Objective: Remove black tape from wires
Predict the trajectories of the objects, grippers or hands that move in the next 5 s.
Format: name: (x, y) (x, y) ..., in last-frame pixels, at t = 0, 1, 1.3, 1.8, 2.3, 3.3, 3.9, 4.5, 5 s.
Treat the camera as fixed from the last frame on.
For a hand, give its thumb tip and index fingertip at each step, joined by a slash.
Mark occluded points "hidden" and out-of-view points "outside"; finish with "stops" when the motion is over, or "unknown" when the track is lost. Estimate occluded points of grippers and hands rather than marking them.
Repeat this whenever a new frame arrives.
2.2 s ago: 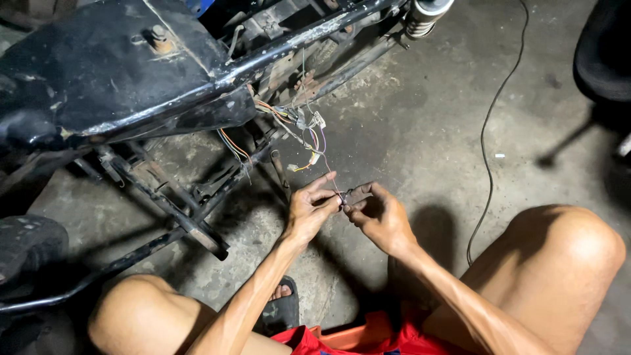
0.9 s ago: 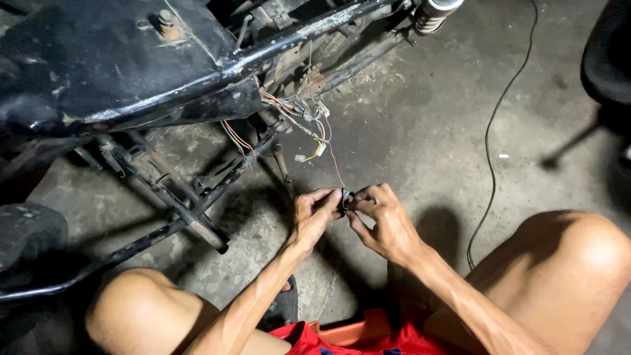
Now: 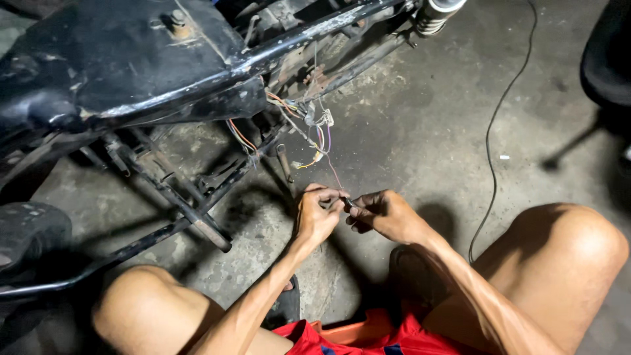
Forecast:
black electrical tape: (348, 202) (350, 199) (352, 198) (338, 200) (341, 199) (349, 188) (339, 202) (346, 196) (346, 198)
thin pink wire: (335, 174) (332, 173) (336, 174) (334, 175) (333, 170) (334, 164) (328, 160) (335, 166) (331, 167)
left hand: (342, 202)/(347, 195) (347, 198)/(329, 171) (352, 219)/(342, 197) (332, 198)/(328, 194) (334, 189)/(332, 177) (345, 185)/(349, 178) (332, 183)/(334, 175) (345, 192)/(340, 175) (342, 202)/(342, 181)
right hand: (347, 211)/(345, 217) (350, 205)/(350, 209) (358, 199)/(360, 204) (343, 211)/(345, 196) (339, 215)/(344, 186) (352, 188)/(350, 185) (345, 207)/(341, 205) (346, 210)/(346, 197) (350, 203)/(352, 171)

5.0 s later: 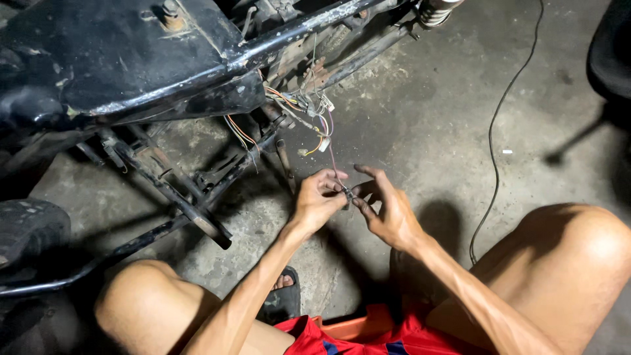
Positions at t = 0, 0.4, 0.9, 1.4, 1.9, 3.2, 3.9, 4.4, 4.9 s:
black electrical tape: (349, 194) (346, 200) (345, 190) (353, 193) (354, 195) (348, 191) (345, 207) (349, 190) (349, 192)
left hand: (344, 199)/(345, 177) (343, 208)/(344, 192) (340, 190)/(336, 174) (345, 200)/(353, 184) (350, 202)/(353, 205) (342, 192)/(346, 183) (348, 209)/(348, 199) (343, 192)/(349, 167) (346, 196)/(336, 169)
right hand: (353, 200)/(355, 168) (353, 200)/(352, 196) (350, 202)/(349, 200) (354, 196)/(348, 190) (360, 190)/(359, 189) (351, 199)/(352, 188) (352, 203)/(350, 195) (350, 200)/(355, 190) (351, 199)/(355, 188)

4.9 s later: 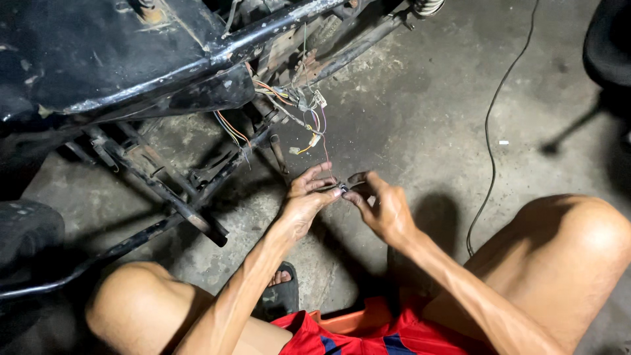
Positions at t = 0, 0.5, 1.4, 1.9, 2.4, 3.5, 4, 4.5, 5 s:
black electrical tape: (343, 187) (341, 195) (343, 180) (348, 181) (340, 187) (338, 196) (338, 203) (338, 191) (344, 179)
left hand: (340, 191)/(329, 164) (339, 197)/(344, 176) (344, 175)/(337, 153) (348, 194)/(337, 162) (339, 185)/(338, 180) (344, 208)/(337, 180) (342, 218)/(338, 181) (333, 190)/(330, 184) (339, 179)/(342, 166)
right hand: (345, 195)/(349, 184) (346, 193)/(345, 187) (348, 191)/(349, 167) (352, 183)/(355, 175) (344, 196)/(342, 185) (346, 197)/(349, 194) (342, 200)/(345, 196) (347, 204)/(347, 207) (343, 199)/(344, 193)

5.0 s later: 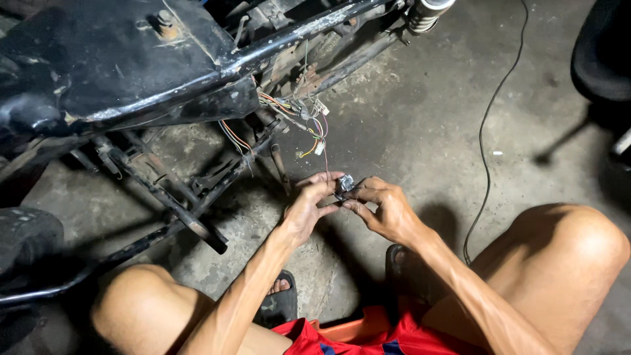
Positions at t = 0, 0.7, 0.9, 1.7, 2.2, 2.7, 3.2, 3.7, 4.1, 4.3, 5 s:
black electrical tape: (345, 185) (340, 203) (340, 205) (335, 228) (339, 208) (348, 201) (351, 191) (351, 201) (351, 204) (345, 209) (346, 200)
thin pink wire: (326, 164) (326, 172) (328, 175) (322, 184) (331, 175) (331, 170) (336, 163) (334, 172) stops
left hand: (340, 186)/(343, 174) (341, 209)/(336, 204) (342, 210)/(339, 205) (335, 242)/(332, 241) (334, 211)/(336, 200) (346, 196)/(346, 185) (344, 184)/(347, 172) (354, 203)/(337, 186) (357, 222)/(346, 202) (344, 217)/(336, 205) (340, 198)/(343, 181)
right hand: (344, 205)/(345, 199) (349, 201)/(354, 202) (344, 205)/(345, 206) (335, 214)/(344, 219) (347, 210)/(348, 218) (348, 211)/(349, 213) (352, 202)/(353, 203) (356, 202)/(352, 198) (356, 200)/(356, 198) (358, 201)/(353, 195) (351, 204)/(345, 200)

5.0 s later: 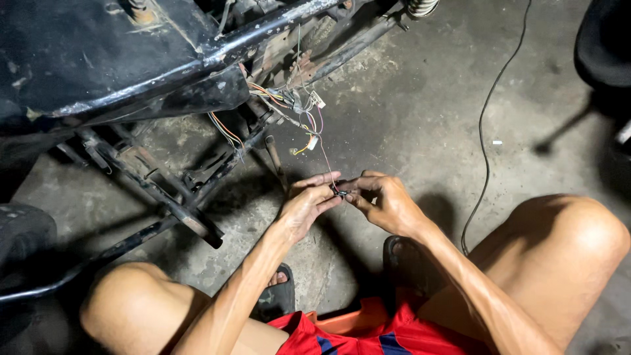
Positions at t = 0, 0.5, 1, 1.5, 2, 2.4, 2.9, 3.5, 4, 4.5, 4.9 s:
black electrical tape: (341, 193) (343, 183) (348, 180) (351, 185) (349, 186) (351, 187) (344, 202) (357, 200) (355, 213) (334, 181) (346, 182)
thin pink wire: (327, 162) (328, 154) (330, 150) (321, 156) (326, 155) (333, 158) (330, 163) (333, 168) (335, 163) (330, 153) (333, 148)
left hand: (335, 191)/(339, 173) (341, 179)/(333, 160) (344, 173)/(344, 162) (354, 179)/(337, 178) (346, 194)/(337, 170) (353, 201)/(343, 179) (335, 197)/(333, 189) (340, 206)/(341, 200) (335, 197)/(337, 191) (338, 202)/(342, 196) (347, 200)/(347, 193)
right hand: (346, 198)/(340, 194) (346, 198)/(349, 179) (345, 185)/(348, 181) (351, 181)/(348, 178) (356, 179)/(355, 178) (356, 184)/(355, 183) (351, 209)/(353, 215) (393, 208)/(382, 200) (394, 244)/(373, 226) (340, 182)/(337, 179) (356, 173)/(342, 151)

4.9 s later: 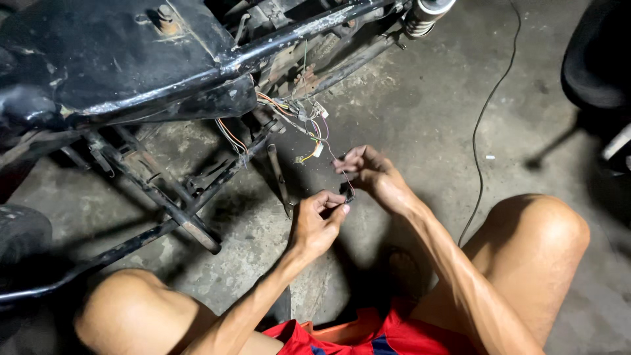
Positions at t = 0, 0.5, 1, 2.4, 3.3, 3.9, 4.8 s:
black electrical tape: (346, 188) (344, 207) (342, 217) (353, 202) (349, 220) (351, 216) (353, 209)
thin pink wire: (333, 157) (333, 176) (332, 176) (338, 174) (338, 176) (328, 154) (338, 173)
left hand: (347, 207)/(347, 200) (332, 204)/(335, 201) (333, 203)/(334, 203) (349, 212)/(354, 205) (337, 209)/(329, 210) (340, 219)/(341, 224) (351, 212)/(351, 204)
right hand: (356, 180)/(343, 159) (352, 219)/(354, 221) (358, 251)/(348, 235) (354, 200)/(334, 186) (355, 250)/(358, 239) (308, 194)/(308, 181) (346, 220)/(340, 214)

